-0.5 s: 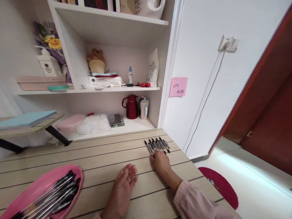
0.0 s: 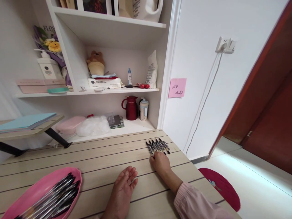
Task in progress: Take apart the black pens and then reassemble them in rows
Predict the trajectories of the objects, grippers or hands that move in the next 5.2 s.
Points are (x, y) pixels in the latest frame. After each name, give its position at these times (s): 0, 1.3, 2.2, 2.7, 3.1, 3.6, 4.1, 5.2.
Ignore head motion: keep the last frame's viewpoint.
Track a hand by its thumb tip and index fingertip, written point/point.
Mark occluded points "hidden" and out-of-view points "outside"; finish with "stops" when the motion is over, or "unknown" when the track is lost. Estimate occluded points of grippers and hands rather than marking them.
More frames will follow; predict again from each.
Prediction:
black pen with clear barrel: hidden hidden hidden hidden (136, 190) (144, 183) (141, 193) (143, 188)
pen cap with black clip: hidden hidden hidden hidden (140, 171) (147, 171) (155, 165) (179, 159)
right hand: (154, 158)/(154, 159) (152, 156)/(153, 157) (134, 207)/(132, 212) (134, 206)/(132, 212) (147, 170)/(141, 178) (145, 168)/(145, 177) (157, 157)/(153, 160) (183, 163)/(183, 165)

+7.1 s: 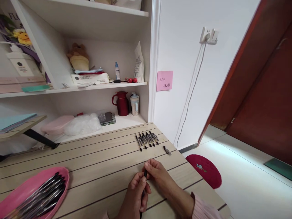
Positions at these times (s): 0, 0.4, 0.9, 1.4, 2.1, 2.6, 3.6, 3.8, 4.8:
black pen with clear barrel: (143, 189) (141, 188) (141, 189) (141, 187) (142, 187) (141, 189) (168, 156) (168, 156) (173, 159)
small silver pen tip cone: (146, 167) (146, 166) (146, 166) (171, 150) (172, 153) (172, 156) hidden hidden hidden
left hand: (146, 176)/(148, 179) (145, 176)/(147, 179) (145, 176)/(147, 179) (145, 176)/(147, 178) (145, 176)/(148, 178) (143, 175)/(144, 176) (138, 174)/(142, 168) (139, 174)/(142, 170) (129, 169)/(131, 165)
right hand: (146, 163)/(144, 170) (146, 164)/(143, 170) (146, 163)/(145, 169) (170, 153)/(170, 153) (173, 157)/(172, 155) (173, 161)/(173, 162) (175, 164)/(175, 168) (175, 164)/(176, 168) (175, 169)/(177, 172)

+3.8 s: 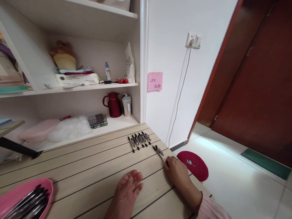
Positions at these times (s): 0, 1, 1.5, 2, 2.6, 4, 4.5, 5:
black pen with clear barrel: (160, 156) (164, 160) (153, 159) stops
black pen with clear barrel: hidden hidden hidden hidden (124, 181) (125, 189) stops
pen cap with black clip: hidden hidden hidden hidden (126, 162) (156, 137) (156, 150) (156, 150)
left hand: (131, 178)/(135, 173) (120, 174)/(122, 168) unknown
right hand: (166, 163)/(167, 166) (166, 168)/(168, 171) (141, 204)/(141, 205) (139, 197)/(142, 205) (124, 161)/(129, 169) (155, 141)/(155, 138) (158, 155)/(159, 158) (157, 156)/(159, 158)

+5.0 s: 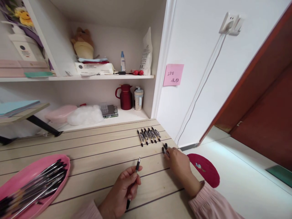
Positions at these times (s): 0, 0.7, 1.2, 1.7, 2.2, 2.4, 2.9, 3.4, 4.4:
black pen with clear barrel: (134, 181) (134, 181) (138, 181) (139, 186) (139, 186) (138, 187) (137, 186) (140, 186) (136, 193)
small silver pen tip cone: (139, 159) (140, 159) (141, 159) (144, 162) (144, 163) (143, 162) (143, 163) (151, 152) (156, 153)
left hand: (139, 175)/(141, 169) (139, 175)/(141, 169) (143, 175)/(143, 172) (142, 173)/(144, 179) (143, 173)/(144, 179) (142, 173)/(144, 178) (142, 174)/(144, 178) (143, 176)/(147, 180) (141, 175)/(144, 177)
right hand: (167, 154)/(169, 156) (167, 153)/(170, 156) (158, 155)/(161, 161) (144, 159)/(145, 166) (144, 160)/(142, 166) (144, 159)/(142, 164) (143, 162)/(143, 167) (153, 151)/(150, 150) (156, 152)/(157, 153)

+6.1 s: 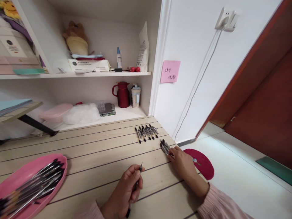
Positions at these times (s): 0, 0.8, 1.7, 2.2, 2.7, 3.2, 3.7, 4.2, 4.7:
black pen with clear barrel: (136, 187) (139, 175) (163, 152) (165, 155) stops
left hand: (141, 171)/(143, 170) (138, 167)/(135, 163) (136, 167)/(140, 163) stops
right hand: (169, 155)/(170, 156) (147, 194)/(148, 199) (168, 160)/(168, 162) (174, 148)/(174, 152) (171, 147)/(173, 151) (171, 148)/(173, 151) (172, 149)/(173, 152) (173, 152)/(175, 155) (176, 150)/(176, 154)

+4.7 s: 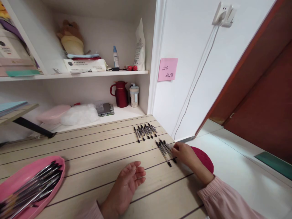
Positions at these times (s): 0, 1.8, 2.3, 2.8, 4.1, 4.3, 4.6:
pen cap with black clip: hidden hidden hidden hidden (141, 156) (143, 152) (159, 145)
right hand: (174, 149)/(175, 152) (139, 188)/(131, 190) (128, 189)/(121, 192) (127, 184)/(121, 190) (140, 148)/(139, 153) (142, 155)/(142, 152) (159, 148)/(160, 149)

